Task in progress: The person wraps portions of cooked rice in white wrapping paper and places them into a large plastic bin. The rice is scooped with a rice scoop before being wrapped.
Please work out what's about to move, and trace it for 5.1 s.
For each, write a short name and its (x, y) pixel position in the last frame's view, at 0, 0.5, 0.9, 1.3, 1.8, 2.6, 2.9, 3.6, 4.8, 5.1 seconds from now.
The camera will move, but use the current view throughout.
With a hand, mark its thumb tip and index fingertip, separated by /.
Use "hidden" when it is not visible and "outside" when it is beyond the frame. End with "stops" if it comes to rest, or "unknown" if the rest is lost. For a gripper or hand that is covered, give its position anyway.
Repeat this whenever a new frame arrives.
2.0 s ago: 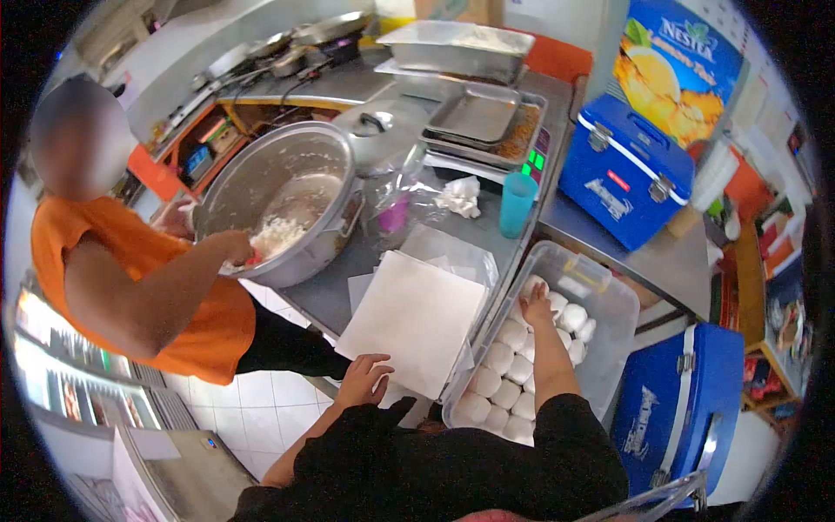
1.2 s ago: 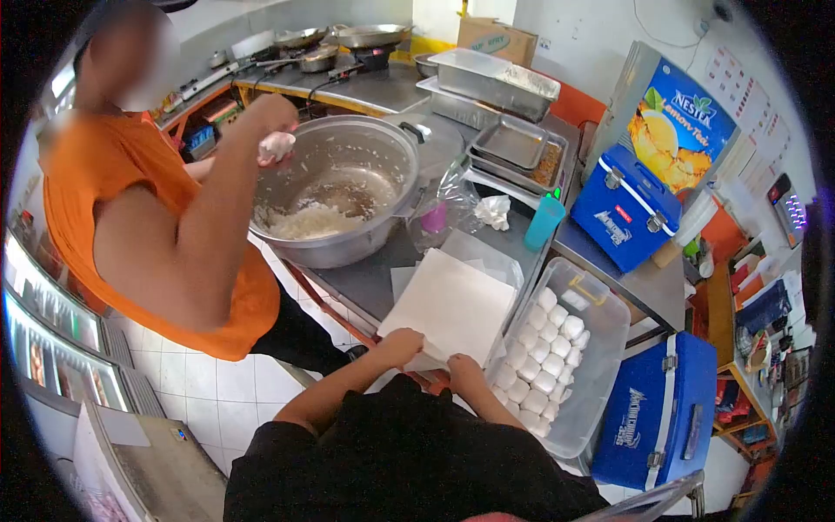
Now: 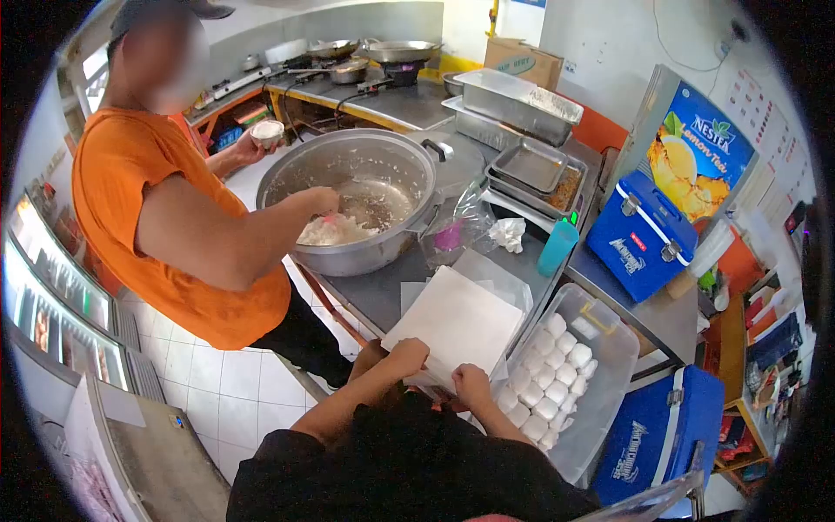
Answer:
left hand: (423, 367)/(418, 360) (422, 358)/(426, 356) (420, 362)/(424, 359) (421, 363)/(423, 359) (406, 357)/(409, 347) (404, 342)/(406, 340) (429, 316)/(425, 315) (452, 345)/(460, 334) (442, 352)/(458, 340) (441, 354)/(453, 338)
right hand: (454, 374)/(457, 373) (456, 376)/(457, 372) (455, 374)/(455, 370) (457, 373)/(458, 369) (459, 376)/(459, 371) (470, 379)/(473, 375) (485, 347)/(492, 343) (498, 344)/(502, 344) (507, 361)/(513, 349) (464, 362)/(470, 349)

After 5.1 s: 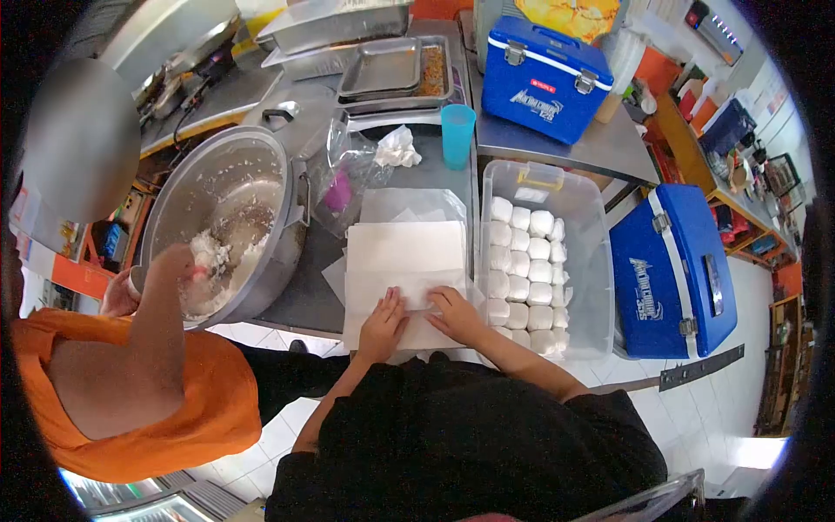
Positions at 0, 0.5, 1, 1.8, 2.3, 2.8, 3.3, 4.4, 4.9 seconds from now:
white paper wrapper for rice portion: (415, 292) (409, 280) (410, 292) (481, 320) (520, 343) (527, 343) (518, 340) hidden hidden
left hand: (405, 320)/(405, 297) (388, 280)/(386, 275) (388, 295)/(391, 287) (469, 334)/(474, 318) (408, 357)/(416, 352) (388, 375)/(393, 365) (388, 360)/(388, 346) (394, 339)/(390, 335) (393, 338)/(393, 333)
right hand: (431, 314)/(429, 298) (431, 280)/(435, 261) (431, 302)/(434, 294) (481, 315)/(466, 305) (513, 352)/(507, 328) (527, 353)/(516, 329) (511, 346)/(508, 327) (424, 336)/(431, 329) (422, 329)/(428, 323)

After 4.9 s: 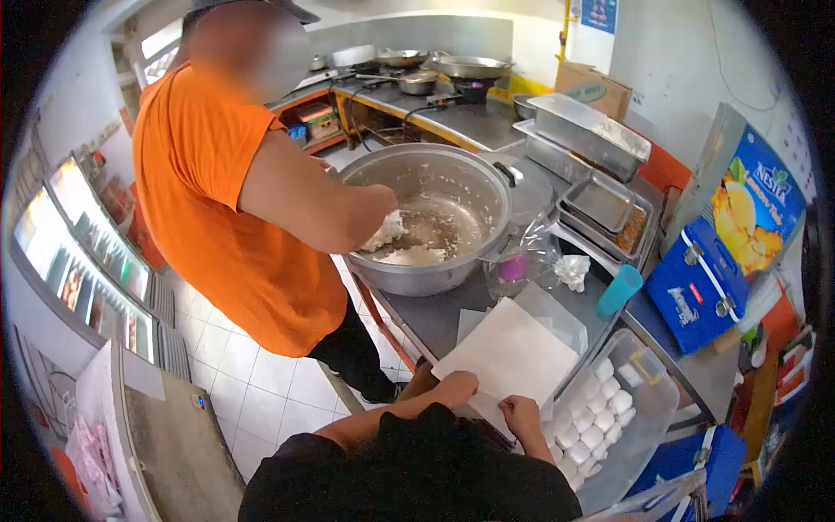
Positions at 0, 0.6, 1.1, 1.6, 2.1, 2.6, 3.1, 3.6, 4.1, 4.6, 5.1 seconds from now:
white paper wrapper for rice portion: (506, 359) (505, 358) (509, 358) (509, 359) (509, 358) (509, 358) (509, 358) (511, 359) (510, 366) (505, 373) (510, 379)
left hand: (469, 394)/(471, 391) (473, 394)/(469, 391) (466, 384)/(465, 381) (461, 389)/(462, 380) (461, 388)/(462, 380) (459, 389)/(463, 379) (460, 390)/(463, 379) (455, 385)/(460, 378) (448, 382)/(450, 375) (474, 348)/(473, 344) (494, 386)/(505, 373)
right hand: (498, 404)/(503, 404) (497, 397)/(504, 400) (505, 409)/(509, 405) (507, 409)/(509, 405) (508, 409)/(510, 405) (508, 409)/(510, 406) (509, 411)/(509, 406) (506, 412)/(508, 408) (501, 427)/(501, 421) (529, 394)/(532, 386) (538, 413)/(549, 407)

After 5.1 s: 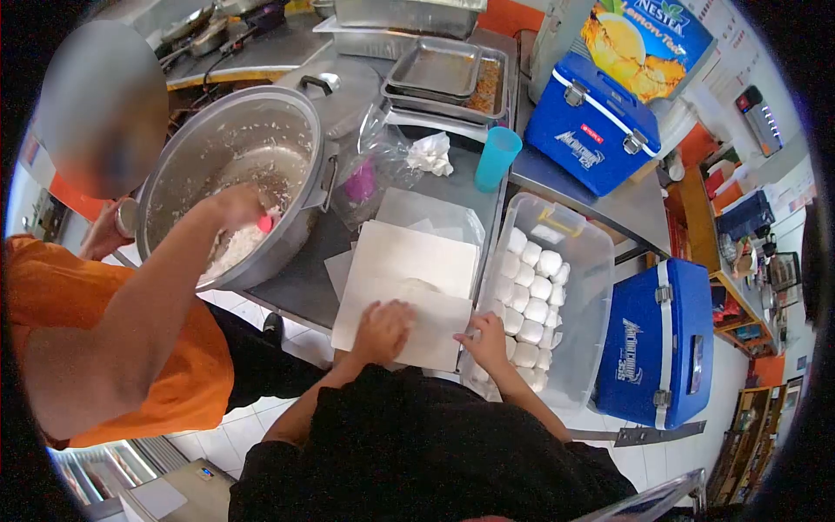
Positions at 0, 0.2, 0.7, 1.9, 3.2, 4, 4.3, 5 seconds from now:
white paper wrapper for rice portion: (415, 307) (415, 298) (416, 284) (414, 303) (429, 302) (509, 342) (501, 348) (514, 359)
left hand: (400, 329)/(403, 311) (417, 337)/(417, 309) (411, 305)/(415, 280) (396, 321)/(400, 302) (407, 313)/(407, 308) (410, 354)/(417, 349) (384, 357)/(390, 351) (384, 348)/(383, 344)
right hand: (465, 330)/(472, 319) (460, 337)/(463, 334) (461, 263)/(474, 241) (427, 330)/(428, 315) (445, 313)/(444, 295) (513, 340)/(522, 323) (501, 348)/(505, 335) (414, 363)/(421, 355)

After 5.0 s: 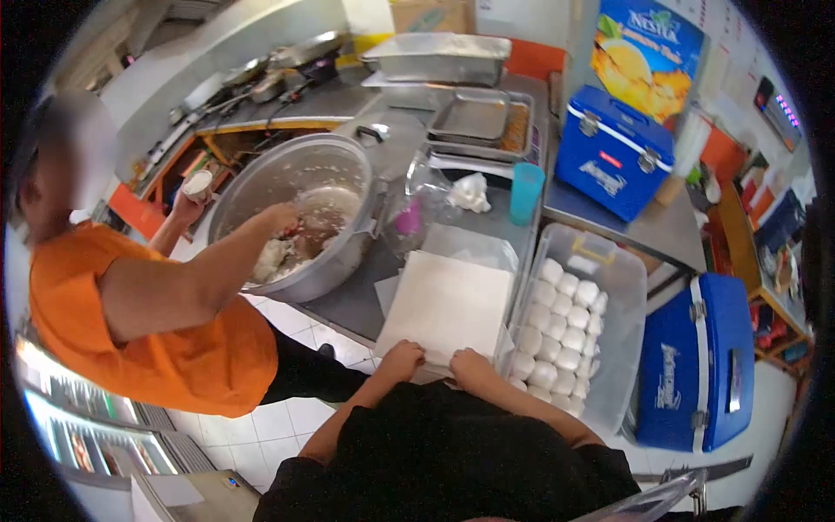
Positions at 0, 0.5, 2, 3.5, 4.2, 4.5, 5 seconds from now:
left hand: (422, 363)/(421, 359) (423, 359)/(421, 356) (393, 356)/(393, 351) (440, 337)/(444, 321) (437, 319)/(441, 314) (433, 339)/(444, 323) (419, 332)/(424, 314)
right hand: (447, 376)/(455, 370) (451, 362)/(459, 357) (466, 373)/(462, 369) (491, 292)/(501, 277) (446, 350)/(436, 335) (495, 335)/(496, 319) (465, 345)/(462, 334)

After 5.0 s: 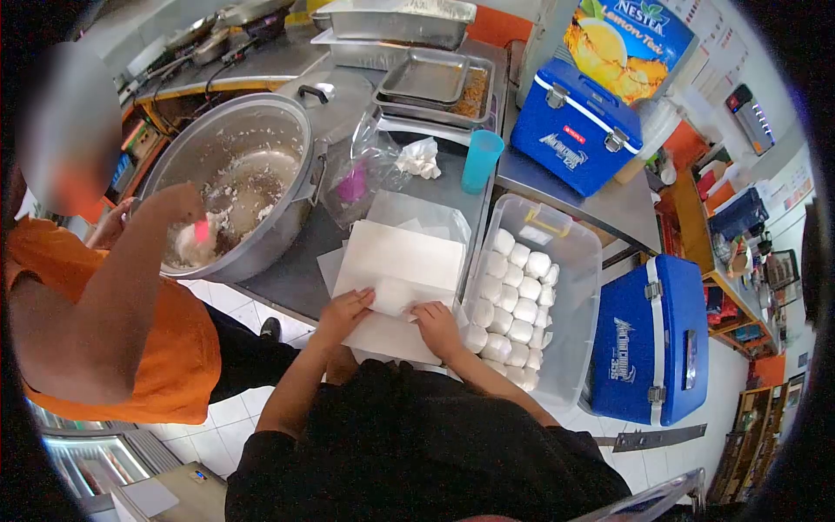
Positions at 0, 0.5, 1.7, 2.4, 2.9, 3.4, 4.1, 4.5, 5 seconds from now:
white paper wrapper for rice portion: (394, 298) (399, 287) (440, 321) (502, 321) hidden hidden hidden hidden hidden
left hand: (368, 310)/(373, 292) (382, 271)/(377, 269) (417, 329)/(432, 307) (379, 358)/(387, 348) (375, 352)/(380, 336) (380, 342)/(378, 338) (387, 346)/(382, 330) (485, 451)/(556, 408) outside
right hand: (417, 322)/(414, 311) (419, 294)/(430, 278) (463, 309)/(434, 304) (502, 308)/(508, 310) (469, 306)/(478, 291) (400, 351)/(406, 346) (402, 337)/(408, 331) (398, 337)/(402, 331) (407, 344)/(413, 339)

